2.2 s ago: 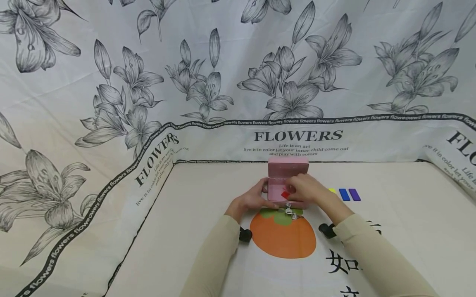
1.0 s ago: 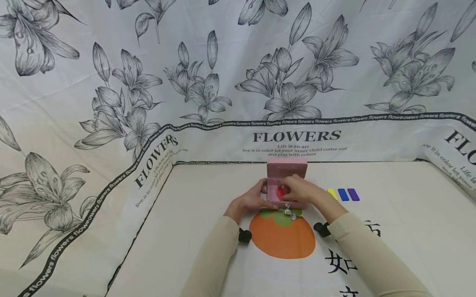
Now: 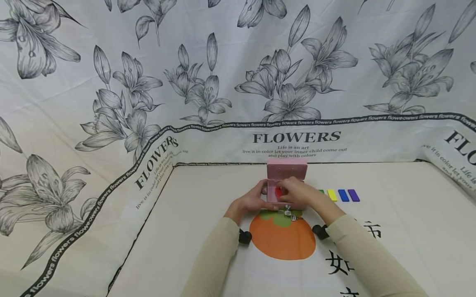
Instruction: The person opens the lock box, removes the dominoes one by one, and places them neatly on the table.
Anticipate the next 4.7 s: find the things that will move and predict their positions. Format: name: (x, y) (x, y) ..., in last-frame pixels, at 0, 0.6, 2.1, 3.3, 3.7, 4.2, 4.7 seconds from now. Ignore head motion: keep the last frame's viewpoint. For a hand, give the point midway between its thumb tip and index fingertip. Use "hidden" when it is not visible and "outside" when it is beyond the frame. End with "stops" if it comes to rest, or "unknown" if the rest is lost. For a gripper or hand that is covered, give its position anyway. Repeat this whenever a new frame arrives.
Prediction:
red domino: (279, 192) (286, 188) (321, 189) (360, 189) (364, 193) stops
right hand: (284, 197) (292, 189) (325, 191) (364, 191) (370, 194) stops

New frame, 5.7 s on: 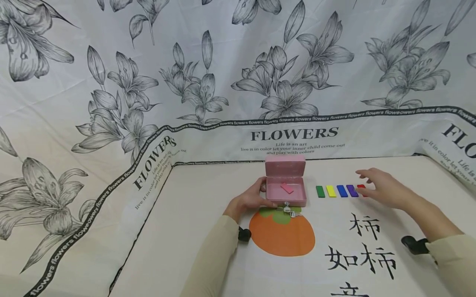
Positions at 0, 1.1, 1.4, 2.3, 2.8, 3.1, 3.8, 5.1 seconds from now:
right hand: (361, 182) (313, 186) (304, 187) (291, 187) (288, 188) (286, 190) (285, 191) (298, 186)

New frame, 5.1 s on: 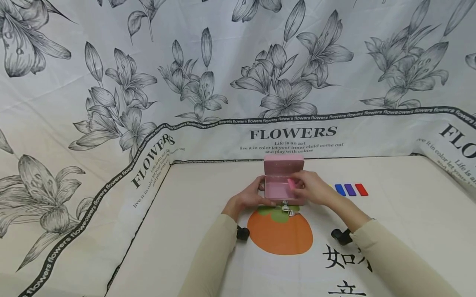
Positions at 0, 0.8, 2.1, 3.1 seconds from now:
pink domino: (292, 184) (313, 183) (364, 181) (371, 187)
right hand: (296, 185) (316, 185) (368, 183) (377, 188)

